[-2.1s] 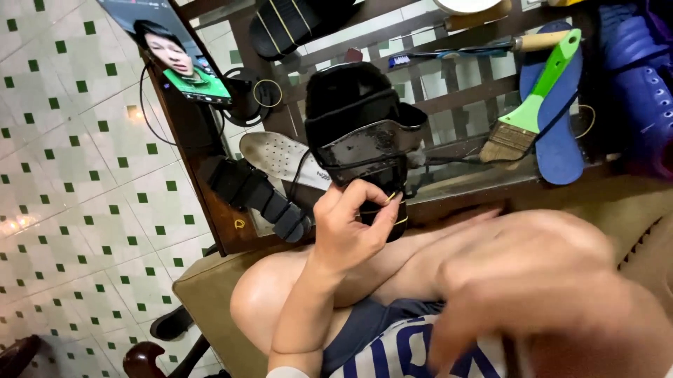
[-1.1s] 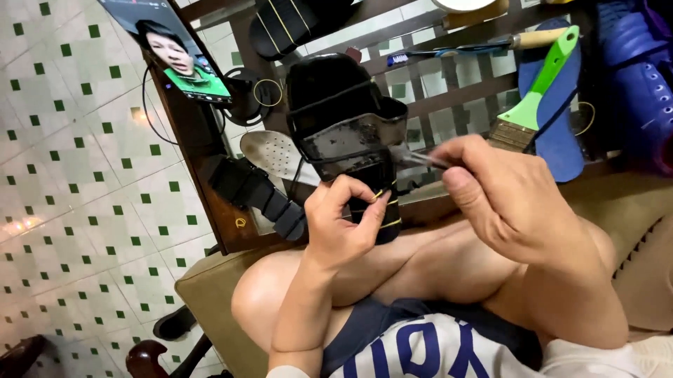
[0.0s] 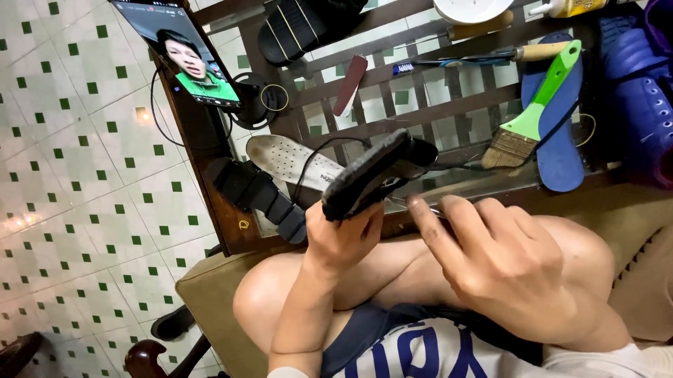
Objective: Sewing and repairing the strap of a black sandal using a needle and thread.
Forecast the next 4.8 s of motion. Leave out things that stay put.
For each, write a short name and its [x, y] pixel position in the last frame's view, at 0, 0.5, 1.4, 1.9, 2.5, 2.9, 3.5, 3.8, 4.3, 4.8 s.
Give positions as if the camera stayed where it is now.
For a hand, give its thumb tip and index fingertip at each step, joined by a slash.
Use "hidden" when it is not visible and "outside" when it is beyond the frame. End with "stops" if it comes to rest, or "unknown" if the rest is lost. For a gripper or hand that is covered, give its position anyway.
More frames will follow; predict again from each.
black sandal with worn straps: [368, 176] [357, 158] [373, 159] [372, 158] [363, 154] [366, 154] stops
metal tweezers: [419, 207] [449, 202] [427, 158] [425, 169] [414, 190] [412, 189] [406, 185] [408, 180] [402, 187] [398, 192]
left hand: [374, 199]/[378, 204] [387, 205]/[367, 212] [385, 200]/[374, 203] [379, 192]/[370, 201] [378, 191]/[368, 197] [379, 190]/[370, 200] [384, 188]/[371, 200] [380, 195]/[370, 191] [389, 192]/[385, 183] [393, 193]/[384, 191]
right hand: [440, 220]/[419, 199] [418, 199]/[418, 184] [400, 176]/[396, 182] [400, 184]/[402, 191] [430, 187]/[438, 185] [429, 191]/[433, 186] [421, 183]/[427, 184] [421, 178]/[426, 179] [417, 182]/[420, 182] [412, 190]/[416, 188]

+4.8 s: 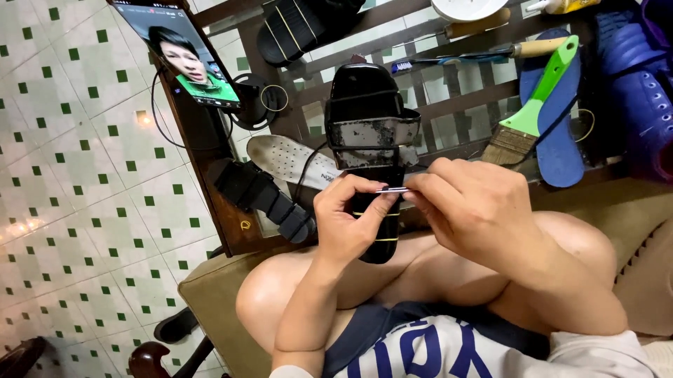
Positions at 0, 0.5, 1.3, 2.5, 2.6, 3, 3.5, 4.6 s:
black sandal with worn straps: [368, 155] [374, 156] [380, 160] [372, 154] [372, 154] [372, 153] [383, 155] [384, 151]
metal tweezers: [397, 190] [412, 185] [402, 178] [407, 181] [408, 180] [449, 201] [445, 172] [482, 163]
long black lace: hidden hidden hidden hidden hidden [414, 198] [403, 190] [415, 171]
left hand: [392, 192]/[384, 189] [384, 190]/[380, 188] [391, 193]/[385, 193] [385, 191]/[385, 195] [386, 191]/[385, 194] [384, 189]/[385, 194] [398, 185]/[397, 191] [402, 183]/[401, 186]
right hand: [410, 187]/[415, 185] [428, 174]/[433, 182] [422, 166]/[424, 173] [416, 176]/[436, 187] [419, 171]/[439, 192] [436, 194]/[437, 190] [398, 187]/[395, 194] [424, 181]/[413, 185]

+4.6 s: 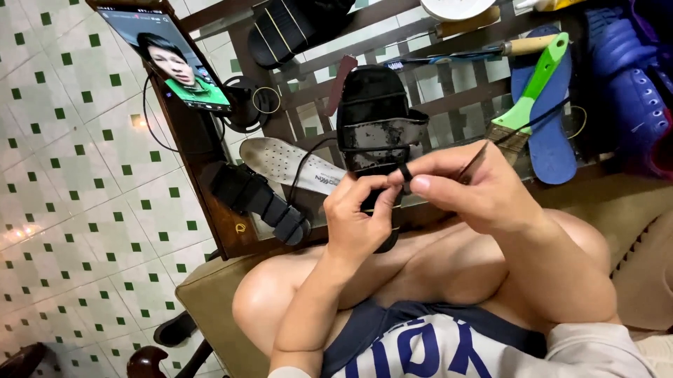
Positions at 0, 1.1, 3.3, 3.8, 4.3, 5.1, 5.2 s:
black sandal with worn straps: [375, 153] [376, 153] [331, 128] [311, 146] [308, 153] [320, 151] [322, 152]
metal tweezers: [472, 164] [484, 227] hidden hidden hidden hidden hidden
long black lace: [406, 173] [422, 197] hidden hidden [447, 161] [505, 165] [505, 165]
left hand: [394, 184]/[393, 188] [383, 185]/[390, 182] [354, 161]/[357, 163] [347, 171]/[345, 170] [338, 186]/[334, 186] [350, 178]/[347, 183] [350, 178]/[346, 182]
right hand: [415, 182]/[405, 187] [431, 234]/[391, 184] unknown

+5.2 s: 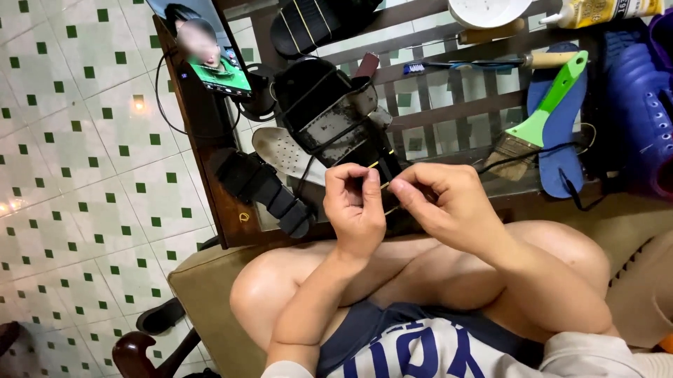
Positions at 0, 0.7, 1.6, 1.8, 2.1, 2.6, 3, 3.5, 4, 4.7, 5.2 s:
black sandal with worn straps: [345, 143] [363, 146] [373, 150] [376, 152] [374, 151] [371, 146] [372, 146] [370, 149] [370, 148] [368, 147] [361, 144]
left hand: [369, 172]/[365, 176] [382, 172]/[367, 170] [385, 176]/[373, 173] [386, 177]/[373, 176] [385, 177]/[371, 183] [391, 183]/[377, 181] [389, 186]/[382, 177] [385, 180]/[382, 171] [385, 179]/[385, 166] [387, 181]/[380, 165] [390, 182]/[377, 153]
right hand: [399, 181]/[395, 196] [395, 217]/[398, 231] [406, 170]/[406, 175] [409, 163]/[412, 177] [407, 163]/[409, 178] [407, 169]/[411, 176] [409, 166]/[411, 176] [408, 172]/[406, 179] [407, 172]/[404, 177] [409, 173]/[404, 178] [461, 129]/[446, 114]

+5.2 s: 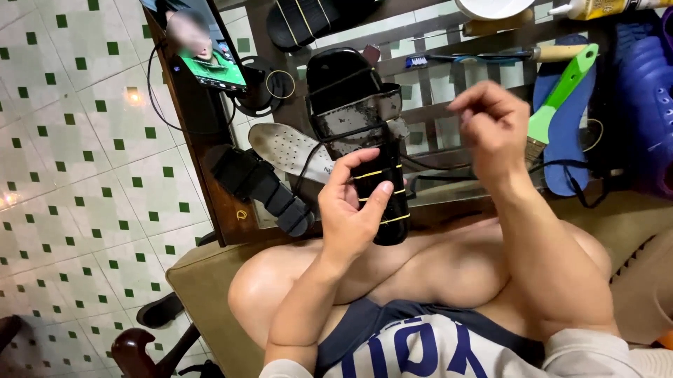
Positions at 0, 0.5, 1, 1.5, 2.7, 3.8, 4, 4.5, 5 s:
black sandal with worn straps: [361, 143] [358, 141] [359, 144] [362, 142] [375, 147] [368, 143] [371, 143] [367, 141] [363, 142]
metal tweezers: hidden hidden [406, 153] [415, 147] [465, 126] [413, 200] [413, 202] [401, 204] [406, 214]
left hand: [390, 182]/[377, 152] [383, 180]/[368, 148] [389, 183]/[373, 149] [385, 182]/[369, 180] [393, 189]/[372, 206] [389, 186]/[378, 167] [390, 188]/[379, 165] [390, 185]/[380, 157] [384, 185]/[382, 177]
right hand: [465, 126]/[449, 110] [434, 105]/[419, 100] [420, 146]/[419, 151] [427, 146]/[426, 147] [434, 116]/[430, 150] [411, 182]/[396, 177] [407, 177]/[402, 179] [412, 170]/[408, 174] [420, 175]/[405, 186]

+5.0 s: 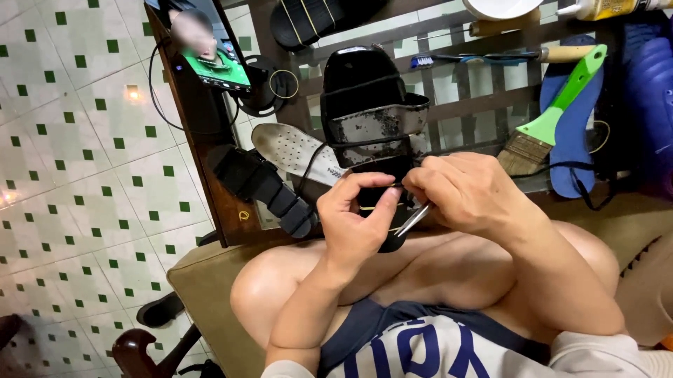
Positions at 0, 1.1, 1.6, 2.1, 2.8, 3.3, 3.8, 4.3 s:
metal tweezers: [414, 218] [427, 183] [414, 182] [410, 179] [407, 184] [416, 178] [410, 178] [405, 175]
left hand: [392, 188]/[389, 180] [385, 185]/[379, 190] [388, 184]/[381, 189] [389, 184]/[385, 188] [396, 186]/[389, 182] stops
right hand: [429, 179]/[413, 190] [447, 178]/[455, 183] [433, 182]/[441, 185] [424, 174]/[438, 179] [422, 178]/[436, 181] [430, 175]/[438, 170] [422, 179]/[427, 168] [434, 169]/[424, 168]

